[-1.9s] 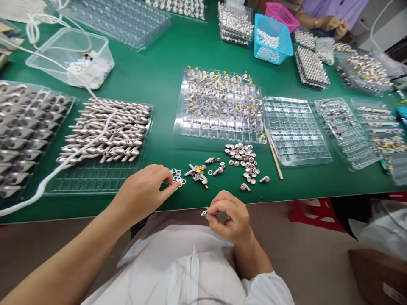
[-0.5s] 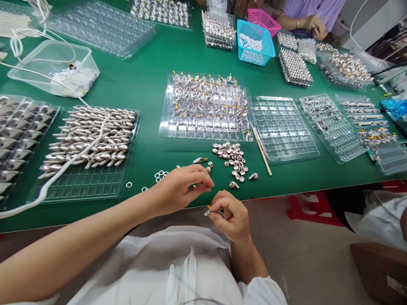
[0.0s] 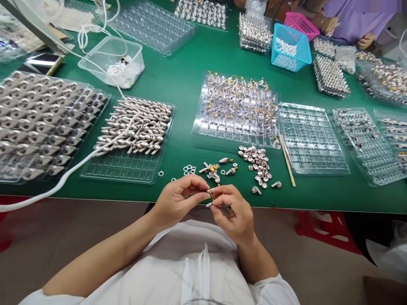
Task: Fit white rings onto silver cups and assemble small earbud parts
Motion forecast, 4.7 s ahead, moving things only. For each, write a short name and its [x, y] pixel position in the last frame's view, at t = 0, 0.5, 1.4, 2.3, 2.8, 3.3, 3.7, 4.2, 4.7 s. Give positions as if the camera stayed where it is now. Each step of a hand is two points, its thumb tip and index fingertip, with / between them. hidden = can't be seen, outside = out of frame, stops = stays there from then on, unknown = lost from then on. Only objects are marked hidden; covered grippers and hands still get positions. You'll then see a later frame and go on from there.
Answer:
silver earbud body with yellow tab: [211, 201] [204, 204] hidden [212, 191] stops
small white ring: [209, 192] [201, 191] hidden [207, 191] stops
right hand: [214, 207]/[213, 207] [210, 205]/[208, 206] [211, 193]/[212, 195] [214, 193]/[212, 186] [214, 194]/[211, 190] [216, 194]/[212, 190] [216, 195]/[211, 190] [218, 190]/[212, 189] [215, 192]/[210, 191]

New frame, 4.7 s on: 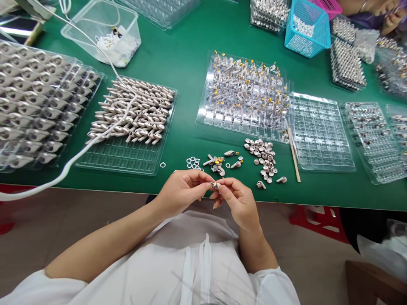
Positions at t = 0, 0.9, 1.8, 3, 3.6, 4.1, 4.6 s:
silver earbud body with yellow tab: [216, 186] [214, 183] [218, 194] [215, 192] [216, 191] [217, 200] [215, 194]
small white ring: [213, 185] [211, 183] [212, 190] [214, 184] [215, 186] [216, 194] [215, 189]
left hand: [215, 185]/[215, 187] [210, 184]/[213, 183] [213, 193]/[216, 187] [213, 187]/[218, 183] [213, 188]/[221, 183] [215, 195]/[225, 195] [214, 190]/[220, 189]
right hand: [222, 187]/[215, 185] [219, 187]/[215, 183] [219, 191]/[220, 185] [222, 196]/[217, 192] [223, 193]/[218, 191] [222, 193]/[223, 196] [221, 190]/[219, 190]

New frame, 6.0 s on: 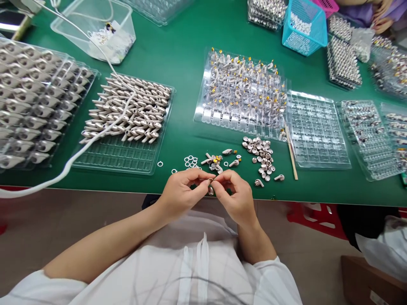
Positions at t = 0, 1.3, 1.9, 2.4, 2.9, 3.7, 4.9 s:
small white ring: [211, 183] [215, 185] [213, 190] [213, 190] [218, 190] [216, 191] [215, 192]
left hand: [208, 182]/[214, 181] [213, 189]/[218, 189] [215, 193]/[209, 199] [212, 191]/[205, 200] [216, 191]/[213, 185] [208, 194]/[214, 194] [208, 195]/[214, 194]
right hand: [213, 187]/[215, 186] [219, 188]/[215, 183] [217, 193]/[210, 187] [214, 197]/[210, 186] [218, 193]/[215, 190] [218, 196]/[216, 184] [219, 196]/[215, 187]

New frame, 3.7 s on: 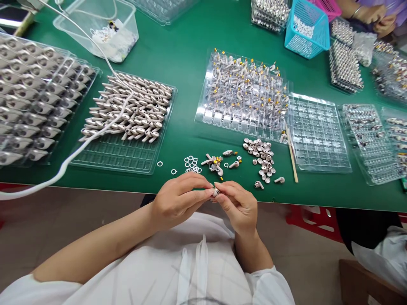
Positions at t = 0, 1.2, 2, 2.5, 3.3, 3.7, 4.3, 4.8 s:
left hand: [208, 195]/[214, 195] [208, 196]/[214, 196] [208, 196]/[214, 195] [209, 195]/[215, 196] [207, 194]/[214, 194] [205, 193]/[213, 194] [205, 189]/[215, 186] [204, 189]/[214, 186]

